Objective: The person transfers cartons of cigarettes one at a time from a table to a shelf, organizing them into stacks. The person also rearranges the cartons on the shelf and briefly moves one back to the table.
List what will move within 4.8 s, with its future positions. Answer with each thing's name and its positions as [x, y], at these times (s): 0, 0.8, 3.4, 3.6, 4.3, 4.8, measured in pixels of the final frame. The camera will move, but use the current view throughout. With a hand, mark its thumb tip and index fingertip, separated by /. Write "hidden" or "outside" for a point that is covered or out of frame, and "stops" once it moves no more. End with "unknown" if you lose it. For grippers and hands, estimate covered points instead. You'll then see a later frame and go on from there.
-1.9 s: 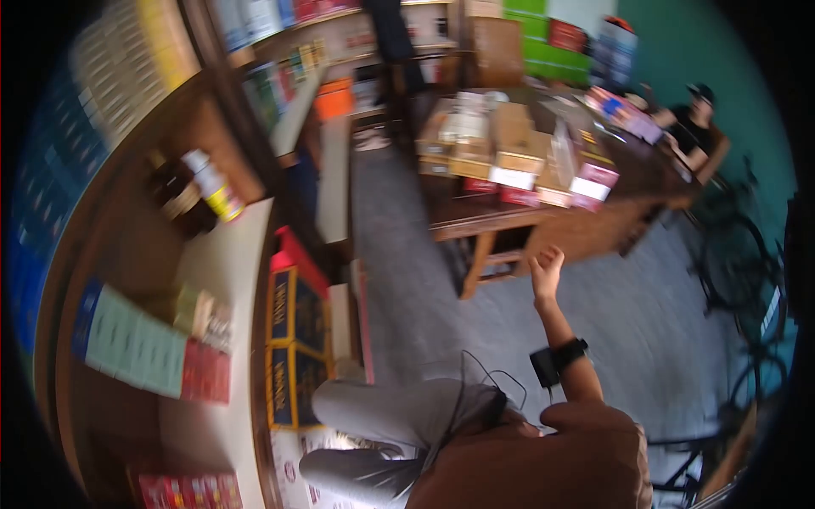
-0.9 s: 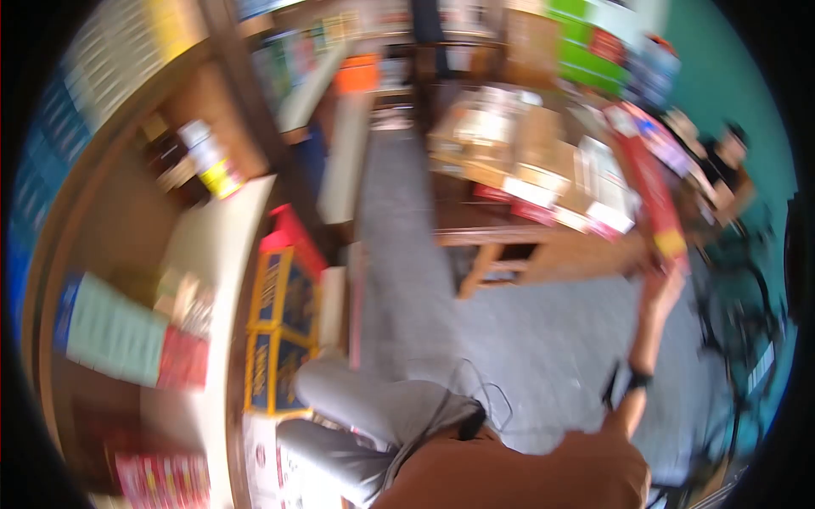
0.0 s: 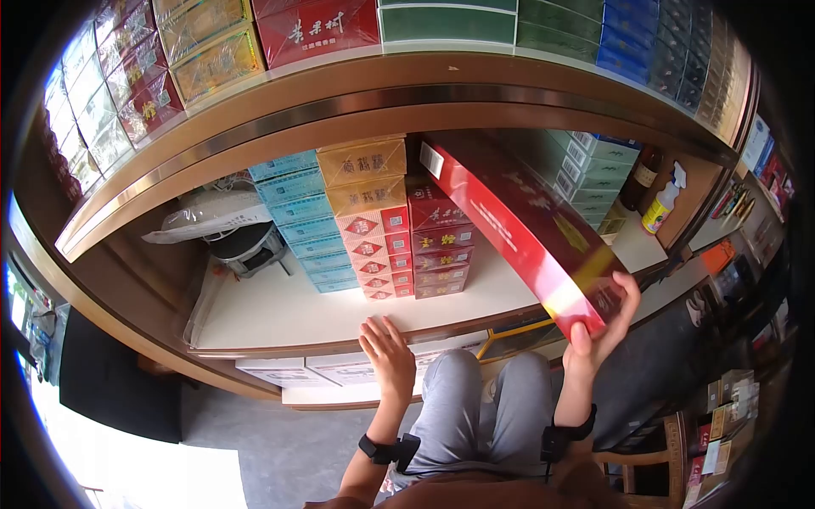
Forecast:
red cigarette carton with yellow band: [522, 229] [443, 170] hidden hidden [463, 175] [463, 175]
red cigarette carton with yellow band: hidden hidden hidden outside [553, 266] [549, 187]
left hand: [404, 343]/[383, 319] [407, 345]/[385, 319] [422, 354]/[406, 319] [403, 348]/[385, 315] [413, 348]/[392, 318] [412, 349]/[391, 318]
right hand: [578, 323]/[621, 268] [452, 192]/[466, 158] unknown

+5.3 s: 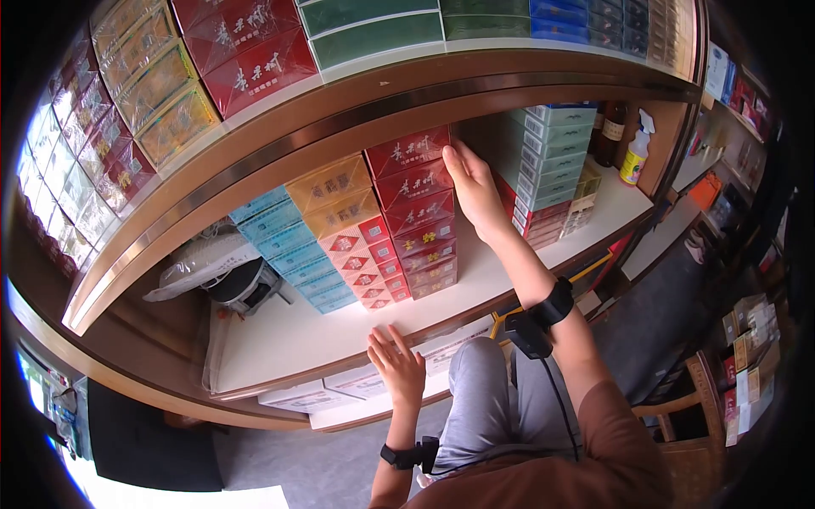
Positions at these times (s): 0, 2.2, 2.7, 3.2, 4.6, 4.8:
red cigarette carton with yellow band: [409, 151] hidden hidden hidden [394, 145] [394, 145]
red cigarette carton with yellow band: hidden hidden hidden [717, 448] [476, 243] [470, 236]

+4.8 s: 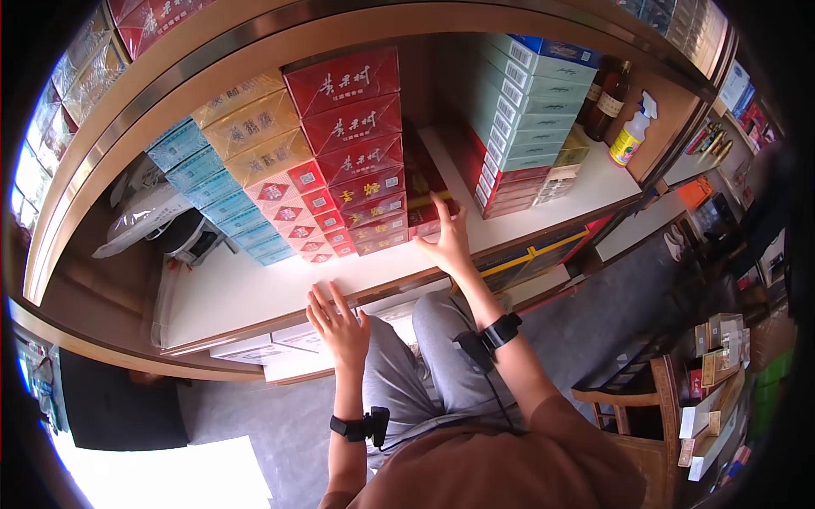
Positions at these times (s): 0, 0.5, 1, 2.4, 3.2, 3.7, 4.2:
red cigarette carton with yellow band: [353, 125] [348, 126] [398, 113] [437, 194] [438, 202] stops
red cigarette carton with yellow band: [344, 81] [344, 81] [398, 71] [428, 162] [436, 181] stops
red cigarette carton with yellow band: [424, 191] [427, 234] stops
red cigarette carton with yellow band: [360, 160] [360, 160] [360, 160] [360, 160] [358, 133] [427, 132] [421, 124]
right hand: [418, 238]/[436, 195] [318, 139]/[388, 56] [371, 113]/[436, 39] [429, 193]/[463, 161] [348, 183]/[372, 136] [423, 193]/[448, 160] [467, 144]/[458, 140]

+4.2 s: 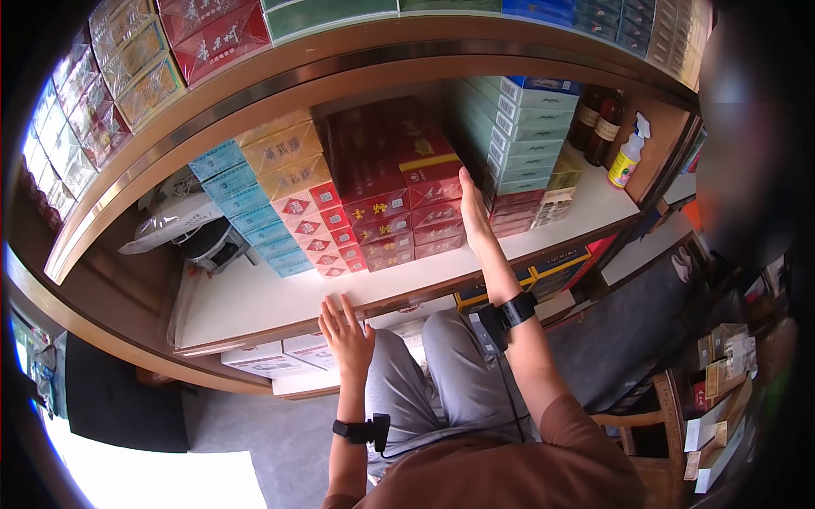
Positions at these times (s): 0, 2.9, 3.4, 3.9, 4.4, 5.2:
red cigarette carton with yellow band: [425, 153] [428, 182] stops
red cigarette carton with yellow band: hidden hidden hidden [688, 406] [638, 384] [442, 160]

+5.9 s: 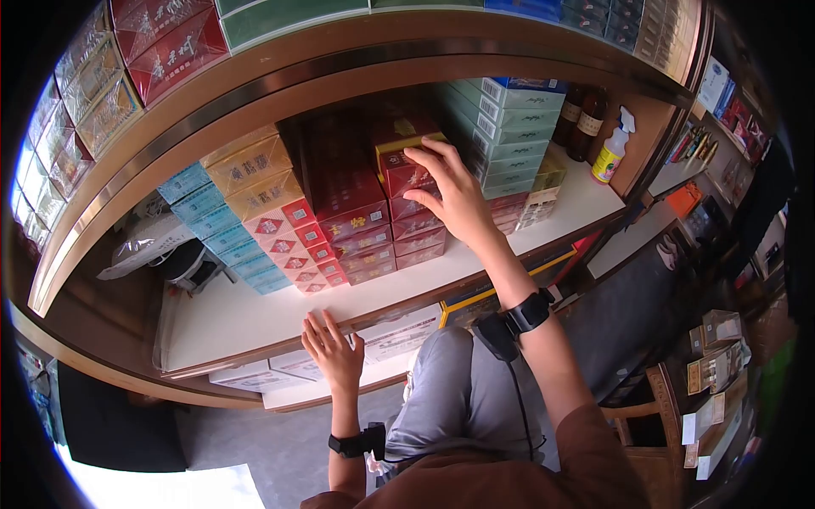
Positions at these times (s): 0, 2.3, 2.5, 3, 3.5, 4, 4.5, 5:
gold cigarette carton: hidden [739, 390] [739, 390] [721, 413] [725, 418] [563, 378] [446, 265] [408, 247]
right hand: [410, 194]/[413, 153] [720, 391]/[726, 407] [717, 393]/[725, 408] [692, 422]/[702, 440] [715, 438]/[733, 446] [642, 440]/[660, 379] [551, 379]/[581, 300] [430, 371]/[502, 308]

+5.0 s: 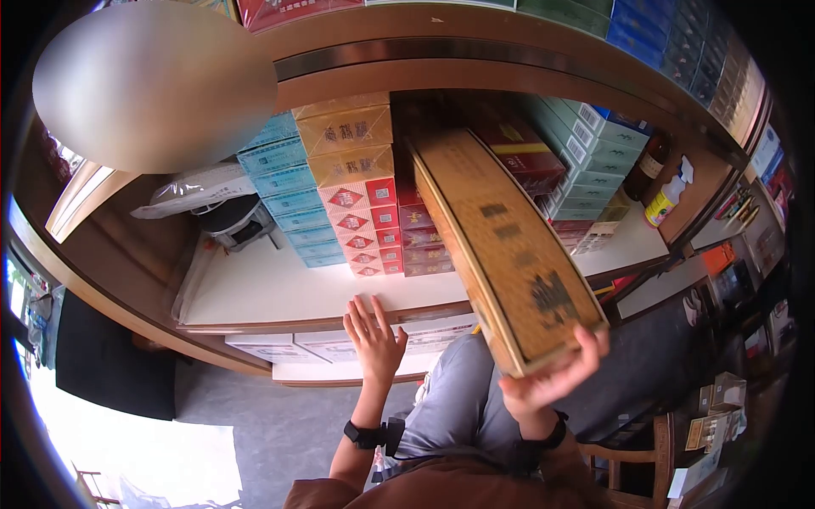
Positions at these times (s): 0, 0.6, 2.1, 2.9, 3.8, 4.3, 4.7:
gold cigarette carton: [507, 248] [428, 166] stops
gold cigarette carton: [704, 493] [704, 493] [704, 493] [700, 486] hidden [732, 445] [738, 383]
right hand: [500, 376]/[580, 324] [503, 187]/[525, 155] [666, 500]/outside [686, 493]/outside [699, 503]/outside unknown

